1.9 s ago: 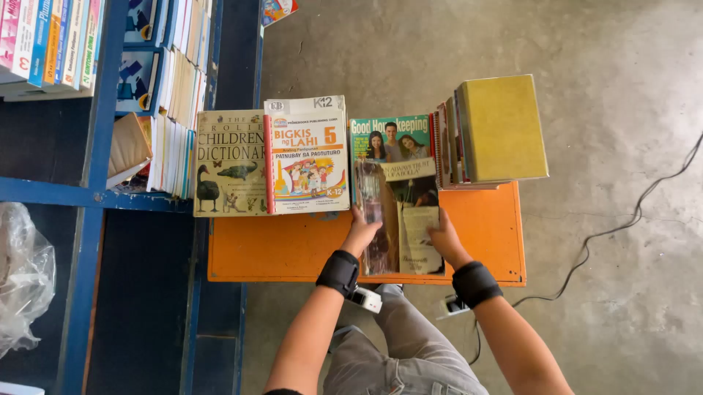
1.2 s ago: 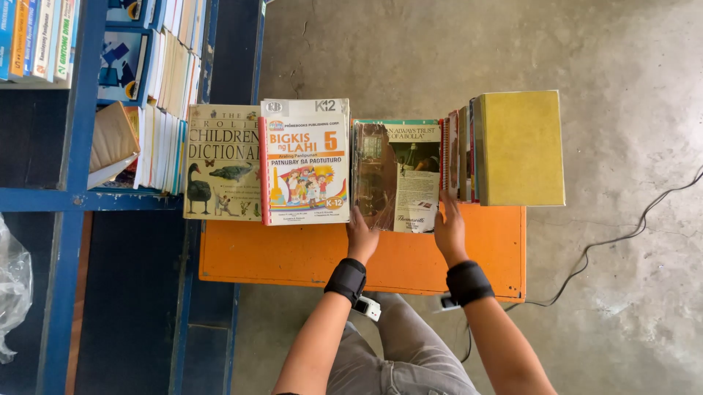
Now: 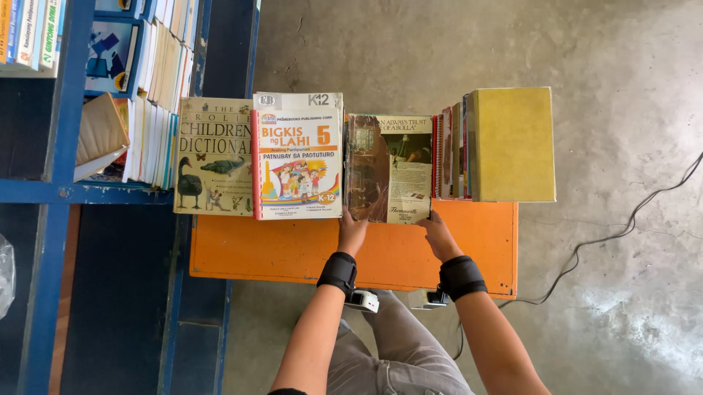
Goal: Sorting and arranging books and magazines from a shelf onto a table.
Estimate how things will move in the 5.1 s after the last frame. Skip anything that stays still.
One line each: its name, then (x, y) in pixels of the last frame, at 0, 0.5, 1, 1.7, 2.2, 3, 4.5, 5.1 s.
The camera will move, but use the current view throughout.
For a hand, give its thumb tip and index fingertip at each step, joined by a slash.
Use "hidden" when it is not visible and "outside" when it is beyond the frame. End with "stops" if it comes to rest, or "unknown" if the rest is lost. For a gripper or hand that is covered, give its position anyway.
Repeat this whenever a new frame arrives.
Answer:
worn brown and cream magazine: (388, 169) (388, 173) (399, 180) stops
left hand: (366, 218)/(343, 203) (358, 222)/(341, 207) (366, 259)/(364, 238) outside outside outside outside (268, 387)/(282, 377)
right hand: (420, 221)/(418, 211) (413, 225)/(420, 209) (372, 267)/(369, 246) outside outside outside (121, 371)/(98, 354) (347, 347)/(344, 330)

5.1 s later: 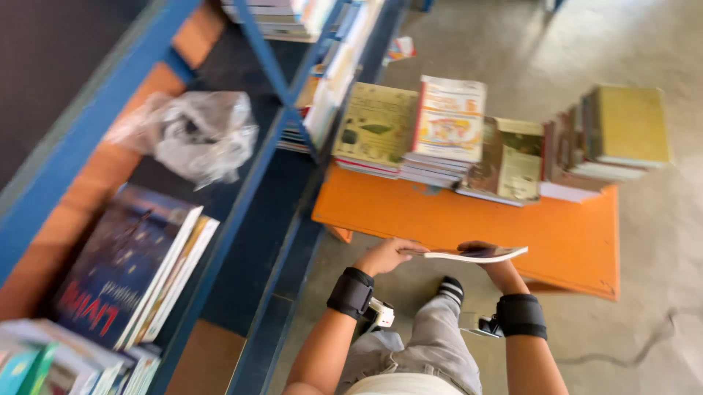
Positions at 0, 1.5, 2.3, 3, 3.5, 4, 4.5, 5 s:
Depot Home magazine: (470, 252) (509, 193) (531, 163) (579, 120) (551, 145) (522, 157) (510, 146) (509, 143)
left hand: (413, 258)/(426, 251) (455, 205)/(462, 201) (473, 190)/(468, 189) (485, 178)/(485, 175) (477, 201)/(479, 201) (474, 204)/(474, 204) (464, 196)/(463, 193) (464, 199)/(447, 188)
right hand: (466, 258)/(462, 248) (522, 219)/(518, 215) (559, 205)/(553, 203) (584, 181)/(579, 173) (555, 211)/(559, 191) (537, 205)/(537, 195) (530, 205)/(527, 198) (533, 206)/(533, 196)

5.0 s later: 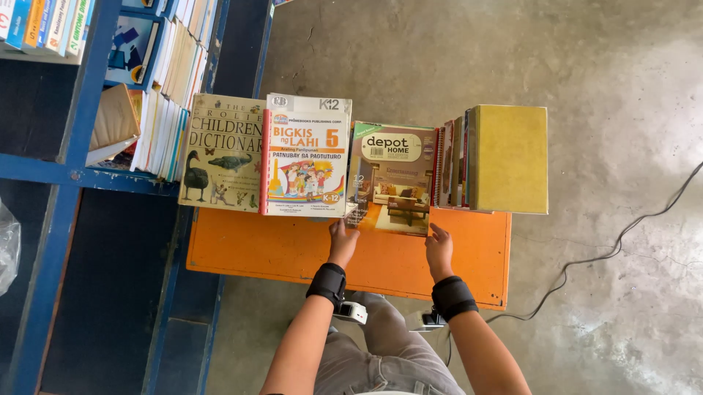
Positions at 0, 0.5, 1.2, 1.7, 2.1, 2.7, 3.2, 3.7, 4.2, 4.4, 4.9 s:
blue Living magazine: hidden hidden outside outside outside outside outside outside outside outside (180, 332)
left hand: (358, 230)/(340, 214) (361, 231)/(345, 214) (347, 258)/(353, 248) (192, 355)/(200, 343) outside outside outside outside outside outside outside
right hand: (430, 238)/(431, 223) (426, 236)/(427, 220) (379, 269)/(387, 242) (218, 370)/(200, 358) outside outside outside outside outside outside (181, 353)/(164, 332)

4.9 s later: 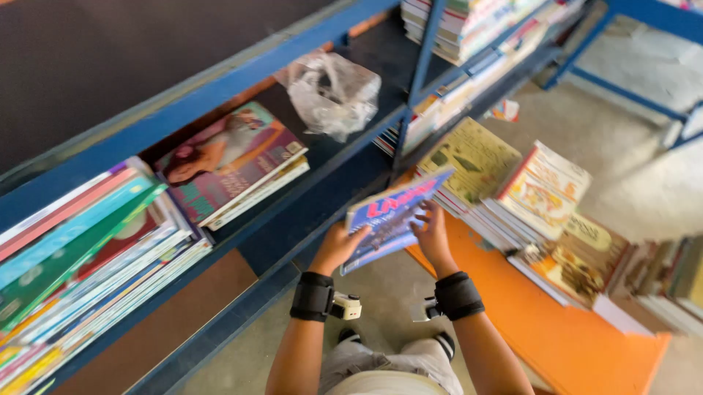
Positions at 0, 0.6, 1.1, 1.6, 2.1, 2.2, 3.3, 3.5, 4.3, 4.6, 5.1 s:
blue Living magazine: (393, 219) (523, 291) (568, 293) (589, 289) (632, 265) (629, 259) (589, 222) (586, 222) (593, 223) (594, 242) (594, 242)
left hand: (367, 230)/(367, 225) (475, 277)/(476, 273) (519, 276)/(528, 273) (540, 270)/(544, 267) (568, 246)/(568, 236) (569, 248)/(568, 230) (495, 256)/(490, 248) (492, 260)/(481, 242) (497, 261)/(479, 244) (495, 262)/(483, 249) (443, 257)/(443, 252)
right hand: (411, 224)/(423, 200) (541, 311)/(539, 302) (577, 325)/(575, 318) (570, 317)/(576, 311) (595, 325)/(591, 319) (595, 323)/(590, 319) (563, 280)/(560, 278) (559, 292)/(570, 286) (558, 296)/(556, 290) (522, 308)/(512, 304) (461, 274)/(450, 268)

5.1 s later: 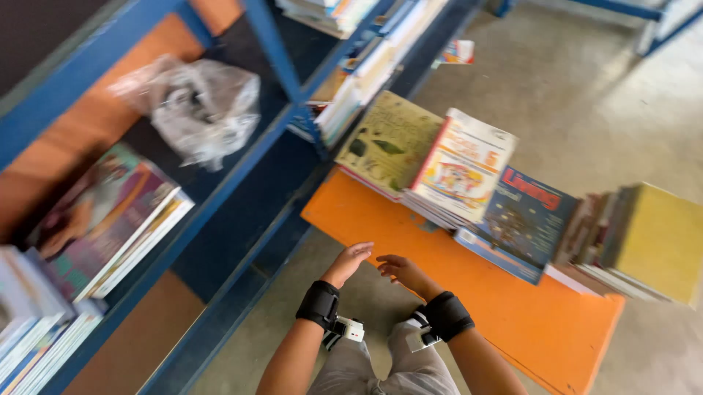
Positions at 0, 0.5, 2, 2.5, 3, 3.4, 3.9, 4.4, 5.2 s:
pink Good Housekeeping magazine: (104, 219) (104, 219) (124, 203) (135, 221) (200, 241) (289, 254) (390, 278) (452, 291) (465, 273)
left hand: (369, 252)/(373, 245) (238, 247)/(241, 235) (152, 273)/(121, 255) (153, 284)/(156, 265) (200, 278)/(201, 271) (258, 281)/(262, 266) (339, 290)/(344, 280) (412, 277)/(417, 268) (437, 249)/(441, 244)
right hand: (385, 267)/(377, 262) (256, 247)/(249, 240) (148, 239)/(125, 231) (152, 261)/(148, 259) (230, 283)/(219, 274) (302, 232)/(300, 204) (405, 287)/(404, 281) (477, 309)/(478, 302) (482, 296)/(482, 291)

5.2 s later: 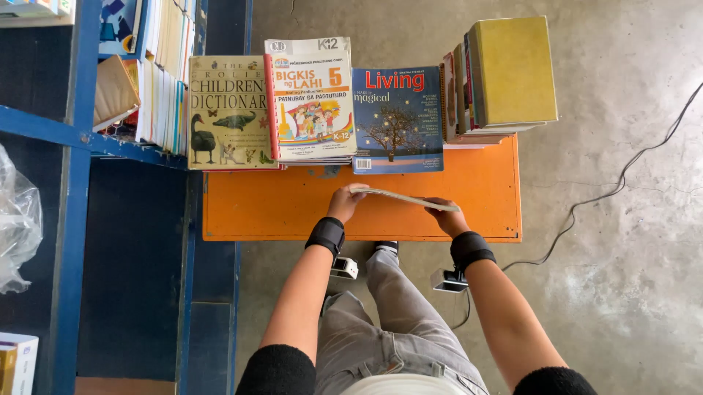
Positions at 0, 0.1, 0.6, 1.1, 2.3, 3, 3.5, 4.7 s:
pink Good Housekeeping magazine: (403, 197) (407, 194) (425, 176) (409, 161) (396, 124) (396, 124) (400, 126) (364, 197)
left hand: (365, 193)/(368, 186) (367, 191)/(367, 185) (377, 178)/(374, 173) (386, 185)/(378, 173) (379, 187)/(366, 169) (379, 189)/(364, 171) (376, 186)/(365, 175) (182, 300)/(180, 287)
right hand: (427, 208)/(426, 203) (428, 207)/(429, 202) (448, 209)/(445, 201) (443, 189)/(441, 193) (431, 178)/(444, 156) (422, 185)/(436, 163) (424, 185)/(439, 163) (203, 294)/(194, 287)

